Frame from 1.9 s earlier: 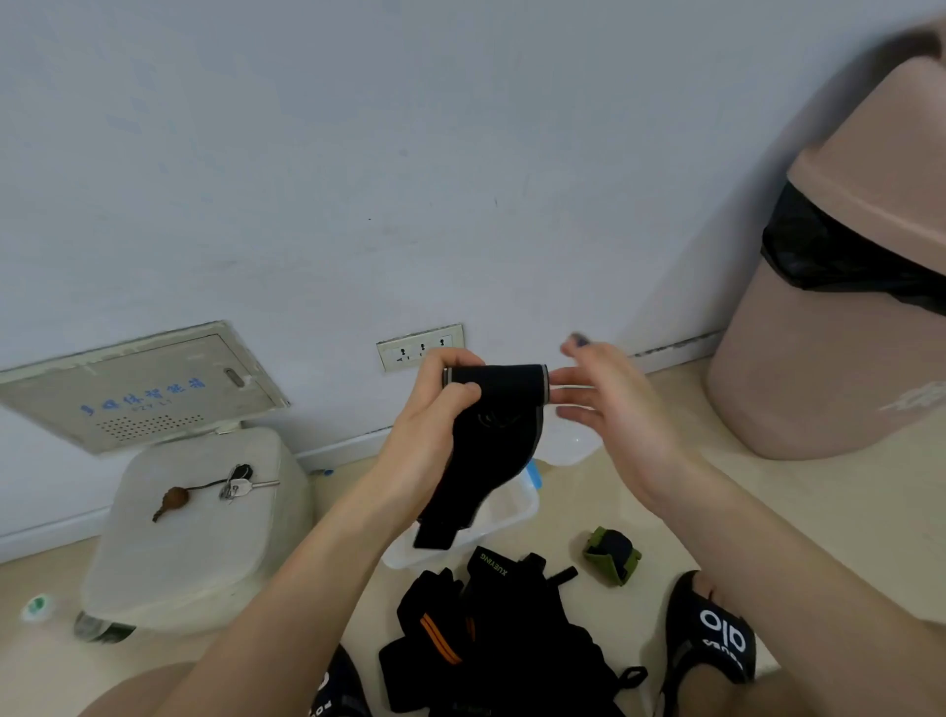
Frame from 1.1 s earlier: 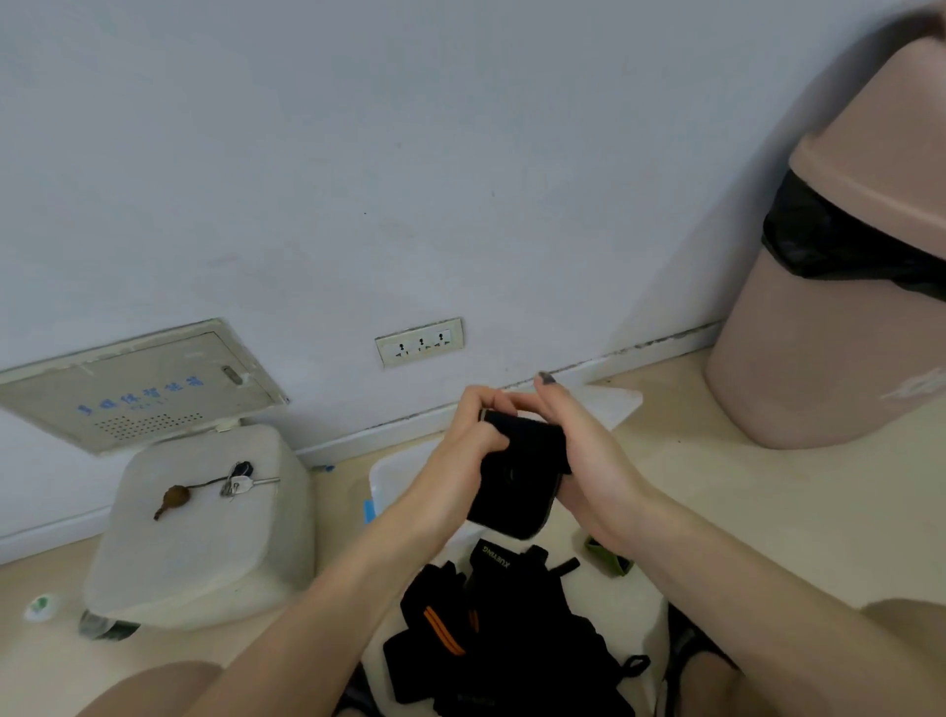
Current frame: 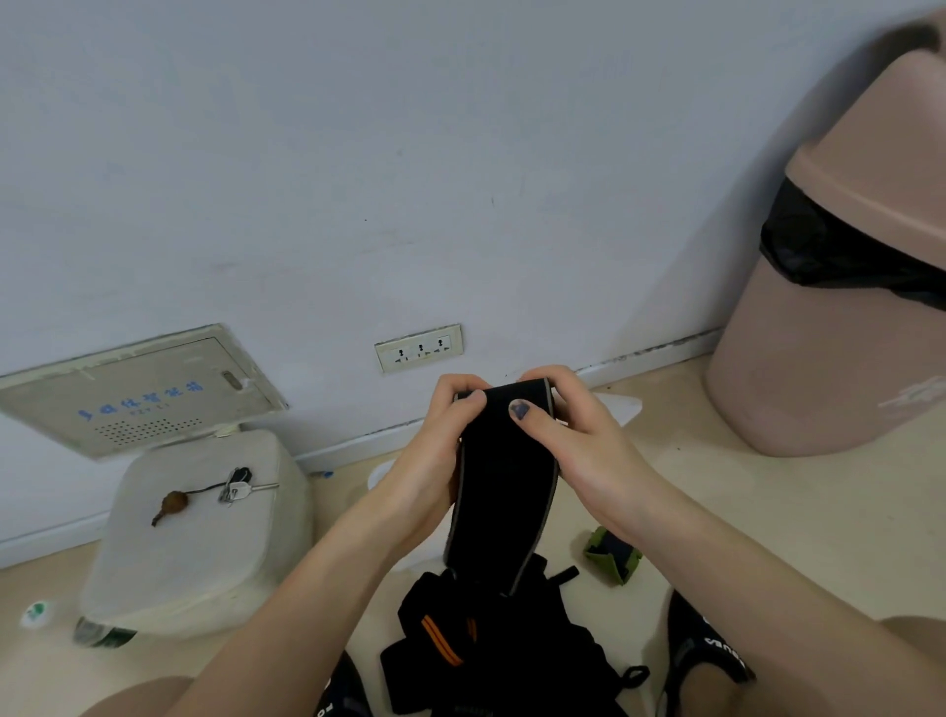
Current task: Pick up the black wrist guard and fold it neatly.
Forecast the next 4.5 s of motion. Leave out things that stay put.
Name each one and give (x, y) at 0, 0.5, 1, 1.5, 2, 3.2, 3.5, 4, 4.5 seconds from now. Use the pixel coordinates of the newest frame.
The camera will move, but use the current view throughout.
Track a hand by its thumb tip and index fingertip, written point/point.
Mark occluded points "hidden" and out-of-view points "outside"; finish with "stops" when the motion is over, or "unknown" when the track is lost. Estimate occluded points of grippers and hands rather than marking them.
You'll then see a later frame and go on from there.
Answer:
black wrist guard with gray trim: (504, 470) (515, 454) (478, 430) (495, 469) (503, 457) (504, 451) (506, 449) (509, 449) (501, 446)
left hand: (490, 400)/(497, 396) (492, 416)/(500, 389) (462, 400)/(470, 372) (488, 425)/(495, 382) (487, 390)/(495, 380) (481, 407)/(492, 384) (491, 388)/(498, 384) (485, 424)/(493, 391) (480, 424)/(488, 395)
right hand: (514, 402)/(511, 394) (513, 396)/(511, 389) (560, 345)/(555, 345) (509, 370)/(493, 392) (509, 395)/(503, 384) (510, 389)/(503, 389) (511, 406)/(510, 381) (510, 401)/(508, 391) (504, 402)/(503, 387)

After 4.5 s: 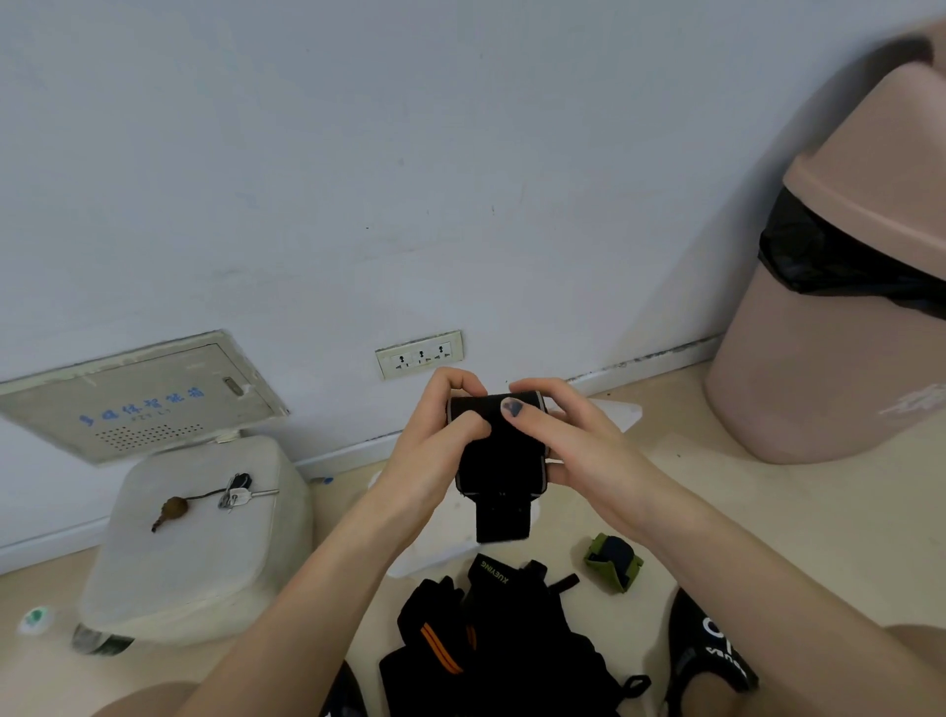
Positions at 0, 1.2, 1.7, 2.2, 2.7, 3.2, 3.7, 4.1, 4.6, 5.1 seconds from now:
black wrist guard with gray trim: (501, 452) (499, 409) (505, 421) (508, 427) (548, 473) (580, 593) (614, 659) (624, 625) (658, 605) (653, 596)
left hand: (481, 431)/(488, 402) (494, 411)/(486, 384) (511, 429)/(498, 406) (535, 432)/(488, 422) (560, 461)/(530, 450) (579, 519)/(584, 533) (606, 574)/(620, 590) (604, 544)/(613, 587) (583, 610)/(574, 565) (532, 604)/(533, 565)
right hand: (504, 409)/(503, 394) (527, 417)/(527, 394) (543, 419)/(528, 395) (543, 412)/(529, 395) (552, 421)/(573, 420) (576, 585)/(571, 502) (621, 607)/(589, 557) (600, 644)/(594, 550) (654, 633)/(668, 599) (667, 615)/(668, 594)

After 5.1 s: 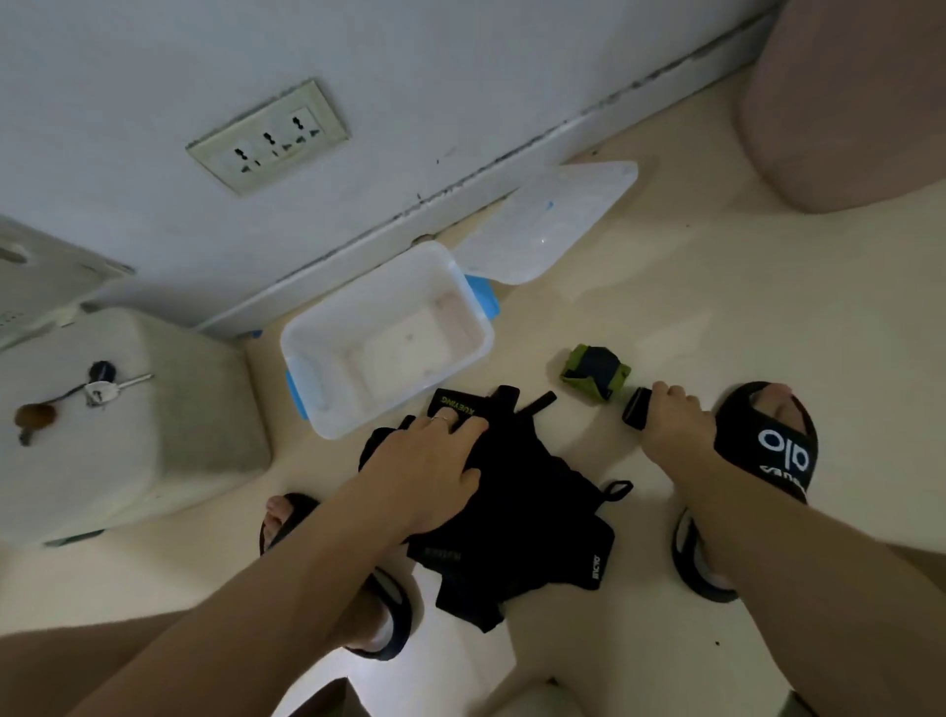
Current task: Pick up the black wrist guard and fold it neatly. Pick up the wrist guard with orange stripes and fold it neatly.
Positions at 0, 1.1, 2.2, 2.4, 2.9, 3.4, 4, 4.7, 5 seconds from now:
black wrist guard with gray trim: (640, 409) (660, 415) stops
black wrist guard with white logo: (573, 551) (529, 565) (368, 461) (406, 460) (468, 428) (484, 470) (498, 451) (331, 575) (427, 584)
left hand: (477, 464)/(482, 414) (342, 488)/(372, 442) (239, 423)/(310, 421) (265, 397)/(307, 390) (428, 433)/(460, 415) (440, 595)/(485, 553) (403, 567)/(434, 520) (274, 485)/(299, 508) (400, 529)/(336, 494)
right hand: (656, 423)/(658, 401) (490, 535)/(486, 534) (413, 517)/(384, 445) (432, 484)/(397, 461) (482, 328)/(453, 310) (510, 306)/(485, 277) (610, 305)/(599, 275) (437, 450)/(411, 469) (440, 480)/(424, 425)

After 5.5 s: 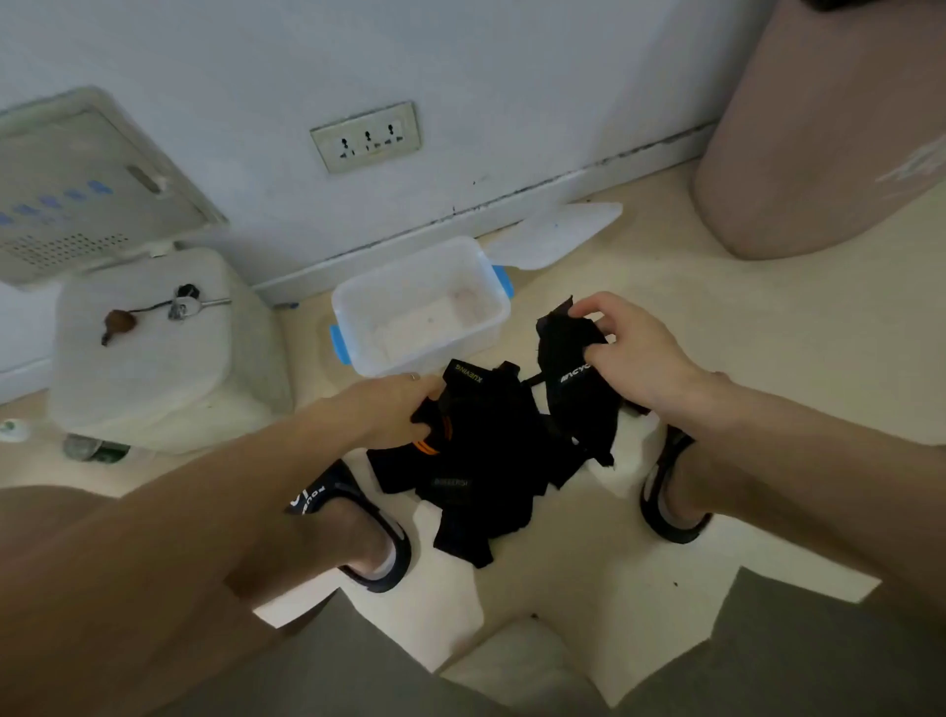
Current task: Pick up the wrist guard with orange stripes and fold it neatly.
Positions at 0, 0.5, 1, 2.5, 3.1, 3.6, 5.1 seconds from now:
black wrist guard with white logo: (578, 384) (601, 494) (581, 506) stops
black wrist guard with orange stripes: (430, 451) (430, 451) (430, 451) (458, 493) (474, 456) (447, 437) (483, 423)
left hand: (426, 426)/(433, 393) (463, 503)/(485, 465) (452, 491)/(445, 485) (442, 495)/(435, 492) (482, 453)/(448, 450) (460, 399)/(407, 410) (409, 465)/(417, 442)
right hand: (598, 350)/(566, 316) (580, 469)/(574, 449) (538, 485)/(534, 476) (480, 475)/(480, 488) (489, 383)/(491, 423) (492, 343)/(551, 385) (506, 378)/(498, 368)

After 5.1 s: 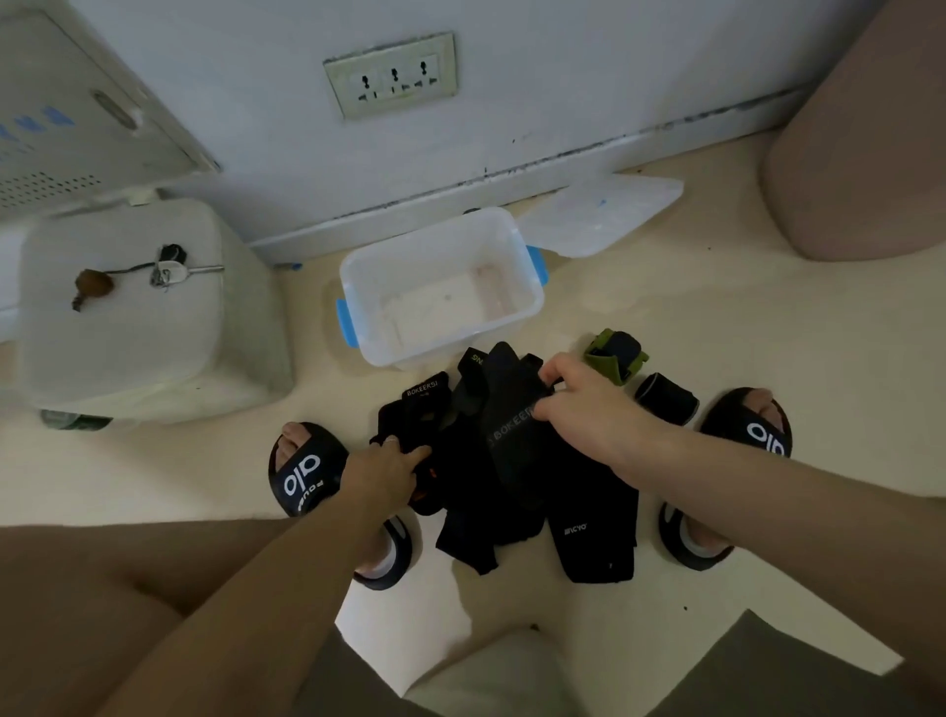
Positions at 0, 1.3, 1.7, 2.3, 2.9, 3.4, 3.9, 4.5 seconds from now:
black wrist guard with orange stripes: (503, 432) (550, 400) (558, 354) (558, 299) (497, 322) (565, 440) (524, 472) (509, 469)
left hand: (416, 466)/(426, 439) (540, 242)/(509, 317) (451, 257)/(418, 306) (489, 224)/(472, 243) (537, 282)/(481, 294) (478, 344)/(473, 341) (432, 498)/(437, 449) (450, 488)/(447, 482)
right hand: (543, 406)/(533, 390) (535, 392)/(523, 334) (569, 322)/(583, 319) (596, 311)/(587, 298) (533, 338)/(486, 239) (539, 367)/(509, 322) (555, 395)/(514, 378) (558, 388)/(525, 365)

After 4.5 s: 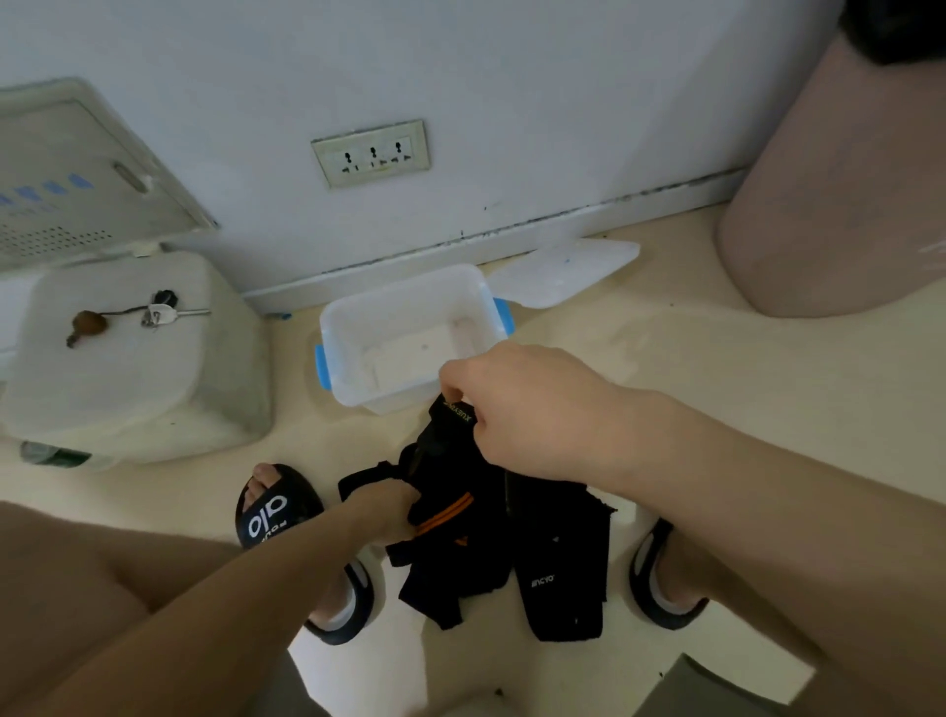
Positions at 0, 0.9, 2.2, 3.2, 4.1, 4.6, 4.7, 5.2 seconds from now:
black wrist guard with orange stripes: (458, 503) (475, 391) (421, 427) (513, 334) (483, 280) (480, 223) (475, 232) (445, 271)
left hand: (410, 529)/(408, 524) (391, 414)/(386, 392) (431, 399)/(429, 415) (383, 218)/(391, 331) (409, 241)/(442, 227) (479, 278)/(462, 257) (436, 232)/(442, 237) (395, 177)/(415, 208)
right hand: (484, 412)/(458, 392) (496, 358)/(496, 355) (419, 439)/(420, 381) (490, 270)/(461, 250) (547, 198)/(534, 86) (556, 146)/(553, 49) (546, 168)/(533, 70) (477, 265)/(488, 243)

